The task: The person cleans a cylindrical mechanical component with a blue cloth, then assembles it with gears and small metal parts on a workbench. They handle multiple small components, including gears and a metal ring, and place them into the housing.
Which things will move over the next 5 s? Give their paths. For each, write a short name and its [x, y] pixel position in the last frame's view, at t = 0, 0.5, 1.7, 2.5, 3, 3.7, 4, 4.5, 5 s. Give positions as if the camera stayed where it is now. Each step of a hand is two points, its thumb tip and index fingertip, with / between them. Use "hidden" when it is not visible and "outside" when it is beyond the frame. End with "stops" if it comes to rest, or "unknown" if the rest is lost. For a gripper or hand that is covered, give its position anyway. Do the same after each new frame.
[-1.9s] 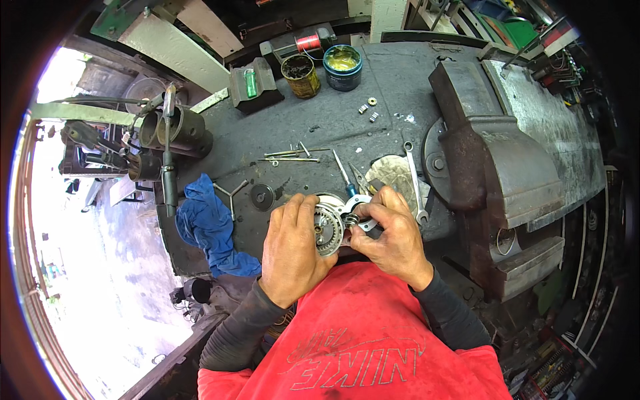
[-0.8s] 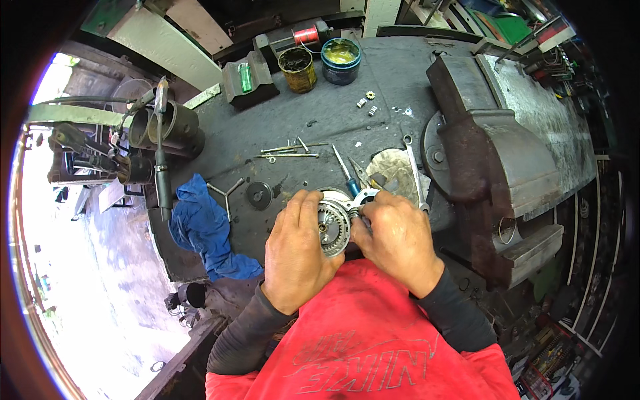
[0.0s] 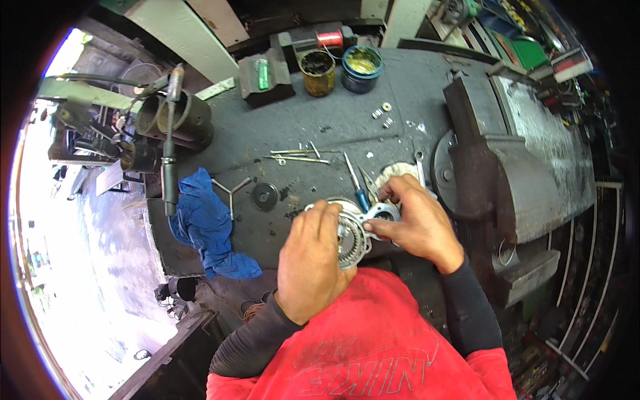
small dark metal disc: [302, 146] [304, 141] [380, 218] hidden hidden hidden hidden hidden hidden
right hand: [370, 225]/[386, 198] [315, 147]/[305, 139] [386, 221]/[378, 203] [376, 232]/[366, 219] [371, 238]/[367, 220] [368, 240]/[366, 224] [373, 236]/[364, 220] [376, 233]/[374, 219] [375, 226]/[373, 221]

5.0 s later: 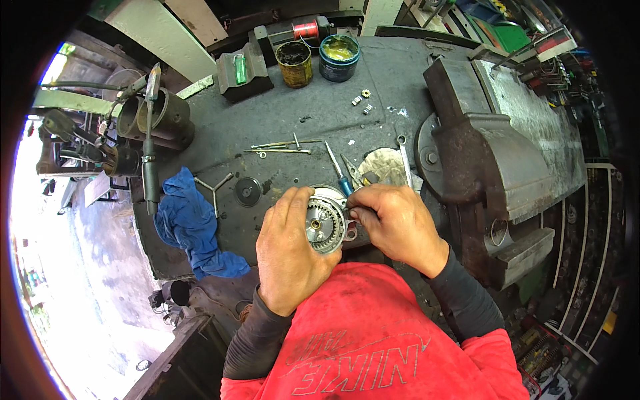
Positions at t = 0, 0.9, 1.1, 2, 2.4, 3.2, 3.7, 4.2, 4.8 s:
starter motor housing with ring gear: [327, 219] [330, 222] [327, 224] [312, 254] [316, 257] [339, 272] [341, 273] [327, 252] [330, 216]
small dark metal disc: hidden hidden hidden [347, 220] [348, 224] [365, 247] [365, 244] [351, 226] hidden
left hand: [330, 238]/[310, 189] [329, 238]/[310, 190] [333, 242]/[313, 191] [332, 257]/[308, 207] [336, 260]/[299, 206] [341, 271]/[308, 229] [345, 275]/[299, 229] [344, 262]/[304, 205] [344, 240]/[326, 192]
right hand: [358, 211]/[356, 206] [360, 209]/[364, 199] [354, 213]/[362, 203] [365, 238]/[359, 192] [367, 241]/[359, 196] [372, 262]/[377, 229] [372, 259]/[377, 223] [357, 231]/[360, 193] [347, 211]/[350, 189]

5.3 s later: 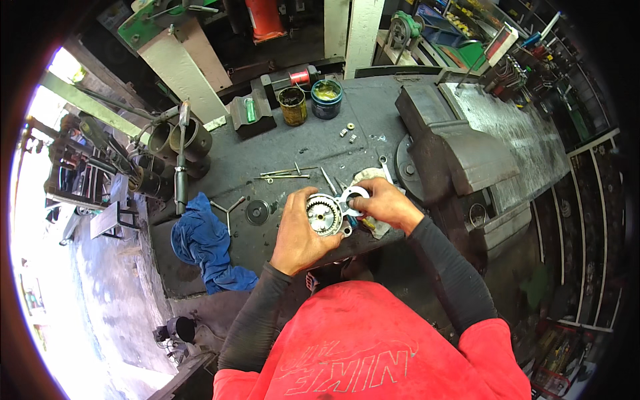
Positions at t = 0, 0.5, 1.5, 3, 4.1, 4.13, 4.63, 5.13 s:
blue cloth: [206, 245] [206, 245] [206, 245] [195, 298] [205, 257] stops
small metal planet gear: [352, 138] [352, 138] [352, 138] [349, 141] [268, 191] [265, 192] [278, 206] [271, 218]
small metal planet gear: [343, 132] [343, 132] [343, 132] [343, 132] [331, 127] [342, 127] [267, 196] [266, 211]
small metal planet gear: [350, 126] [350, 126] [350, 126] [350, 126] hidden hidden [324, 137] [267, 203]
left hand: [338, 234]/[313, 190] [326, 240]/[306, 191] [341, 237]/[316, 191] [173, 289]/[179, 275] [257, 171]/[276, 170] [254, 174]/[270, 174] [252, 182]/[272, 178] [256, 196]/[266, 193]
right hand: [352, 204]/[349, 201] [347, 200]/[344, 200] [377, 193]/[375, 182] [349, 136]/[349, 122] [326, 131]/[329, 124] [333, 131]/[337, 125] [323, 143]/[327, 136] [321, 108]/[328, 69]

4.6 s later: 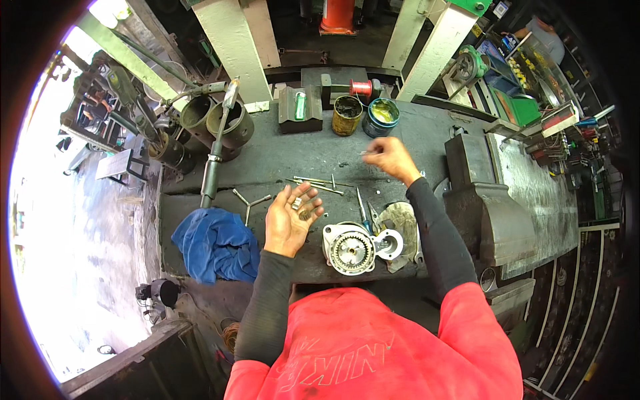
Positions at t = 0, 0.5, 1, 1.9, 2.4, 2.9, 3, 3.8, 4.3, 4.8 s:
blue tub of yellow grease: [381, 117] [376, 119] [380, 159] stops
small metal planet gear: [304, 214] [297, 224] [288, 231] [274, 244] [259, 284] [262, 274] [266, 269] [271, 272] [286, 269] [309, 263]
small metal planet gear: [297, 203] [292, 218] [287, 226] [280, 240] [263, 281] [265, 266] [267, 260] [273, 263] [280, 262] [311, 247]
small metal planet gear: [368, 156] [296, 211] [334, 187] [392, 151] [390, 163] [388, 179] [374, 216] [352, 241] [342, 248] hidden
left hand: [286, 185]/[307, 186] [287, 201]/[297, 199] [323, 183]/[329, 182] [271, 223]/[279, 216] [252, 267]/[257, 261] [260, 266]/[261, 253] [264, 264]/[265, 249] [268, 265]/[271, 252] [276, 259]/[289, 246] [308, 254]/[316, 224]
right hand: [365, 163]/[370, 156] [372, 124]/[390, 86] [382, 157]/[393, 144] [396, 153]/[395, 149] [392, 153]/[392, 152] [396, 181]/[392, 173] [383, 216]/[377, 206] [355, 241]/[361, 235] [348, 245]/[345, 234] [317, 256]/[319, 247]

